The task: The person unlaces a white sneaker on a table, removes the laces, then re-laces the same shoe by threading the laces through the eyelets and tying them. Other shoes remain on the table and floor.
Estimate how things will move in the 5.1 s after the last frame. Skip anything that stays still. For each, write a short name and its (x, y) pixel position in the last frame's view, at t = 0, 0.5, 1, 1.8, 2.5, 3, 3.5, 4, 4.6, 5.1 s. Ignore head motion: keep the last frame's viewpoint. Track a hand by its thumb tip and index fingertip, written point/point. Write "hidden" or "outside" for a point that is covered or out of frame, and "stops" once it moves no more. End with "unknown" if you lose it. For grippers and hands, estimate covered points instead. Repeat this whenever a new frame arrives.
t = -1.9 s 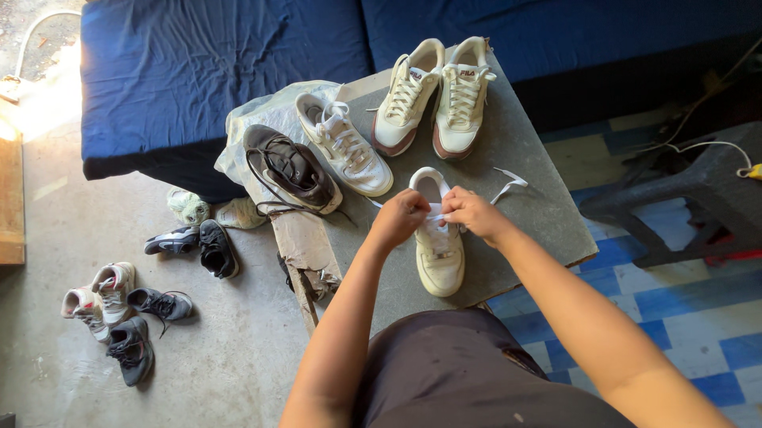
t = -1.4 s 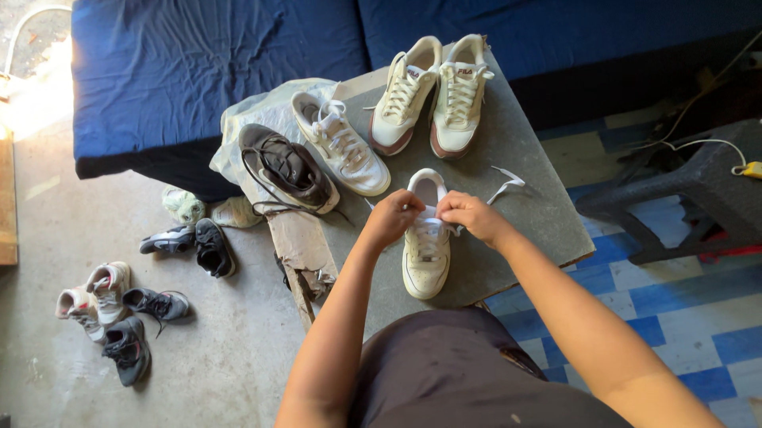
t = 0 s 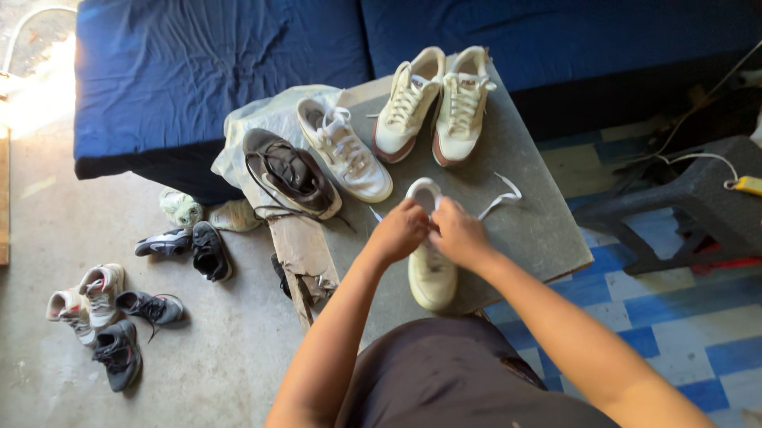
white sneaker: (431, 250) (442, 235) (440, 237) (433, 240) (433, 241) (433, 241) (438, 230) (444, 232) (434, 237) (437, 236)
white shoelace: (431, 235) (450, 224) (441, 231) (463, 221) (437, 239) (433, 236) (441, 226) (451, 222) (437, 236) (444, 230)
left hand: (428, 227)/(430, 224) (427, 226)/(425, 221) (435, 226)/(424, 224) (434, 219)/(424, 224) (421, 208)/(417, 210) (416, 232)/(419, 221) (416, 232)/(418, 223) (434, 215)/(436, 211) (428, 222)/(427, 223) (444, 225)/(437, 207)
right hand: (432, 229)/(438, 224) (487, 217)/(485, 205) (437, 226)/(438, 222) (538, 190)/(547, 193) (433, 230)/(428, 226) (426, 231)/(428, 227) (432, 198)/(435, 196) (445, 208)/(437, 193) (441, 218)/(445, 216) (441, 212)/(440, 213)

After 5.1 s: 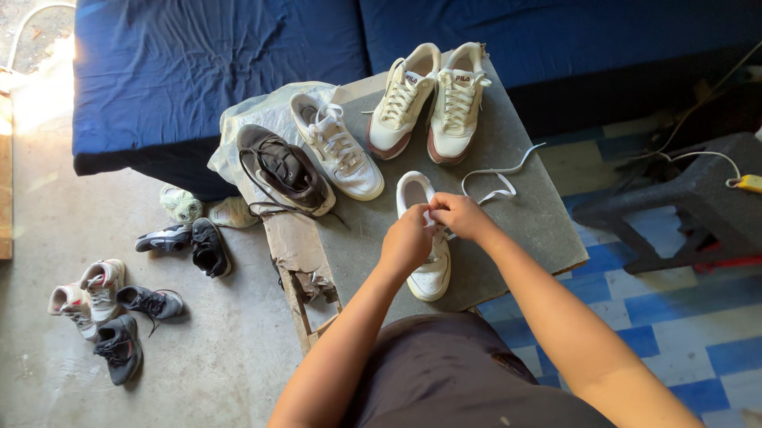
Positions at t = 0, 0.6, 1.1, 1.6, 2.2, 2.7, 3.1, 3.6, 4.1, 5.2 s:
white sneaker: (429, 238) (418, 235) (423, 235) (417, 239) (416, 229) (416, 235) (414, 236) (415, 232) (428, 225) (425, 226)
white shoelace: (436, 232) (407, 234) (432, 234) (412, 237) (408, 239) (417, 236) (414, 237) (414, 238) (447, 222) (447, 225)
left hand: (435, 227)/(429, 209) (357, 236)/(353, 231) (422, 234)/(423, 231) (380, 234)/(388, 218) (331, 234)/(325, 215) (412, 218)/(414, 209) (394, 215)/(393, 214) (405, 215)/(404, 213) (406, 215)/(406, 216) (415, 214)/(411, 214)
right hand: (433, 214)/(432, 215) (436, 217)/(435, 217) (437, 217)/(435, 217) (436, 220)/(434, 219) (432, 214)/(430, 215) (416, 247)/(421, 241) (428, 239)/(428, 239) (413, 231)/(415, 228) (497, 211)/(503, 198) (460, 209)/(457, 188)

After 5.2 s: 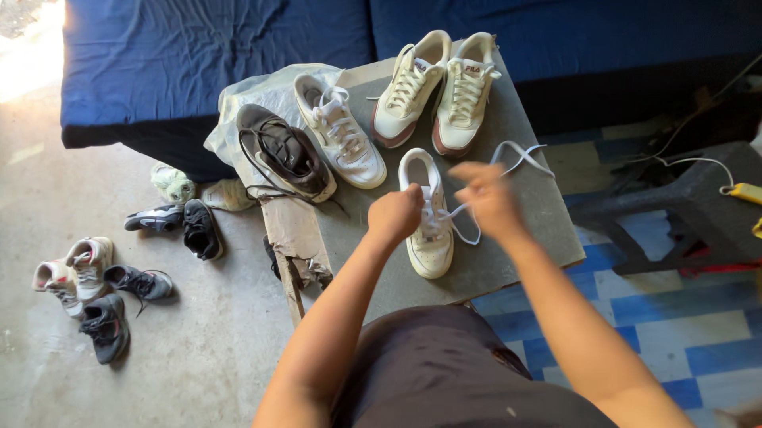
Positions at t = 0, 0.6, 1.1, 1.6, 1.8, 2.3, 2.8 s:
white shoelace: (450, 215) (438, 215) (442, 213) (408, 209) (420, 213) (410, 206) (388, 211)
left hand: (419, 202)/(415, 202) (424, 213)/(423, 214) (435, 213)/(432, 216) (346, 208)/(340, 203) (400, 212)/(406, 198) (352, 186)/(353, 184) (250, 186)/(252, 186)
right hand: (464, 200)/(463, 178) (452, 196)/(447, 195) (441, 203)/(431, 198) (442, 203)/(433, 196) (440, 201)/(431, 194) (442, 200)/(431, 194) (432, 199)/(427, 190)

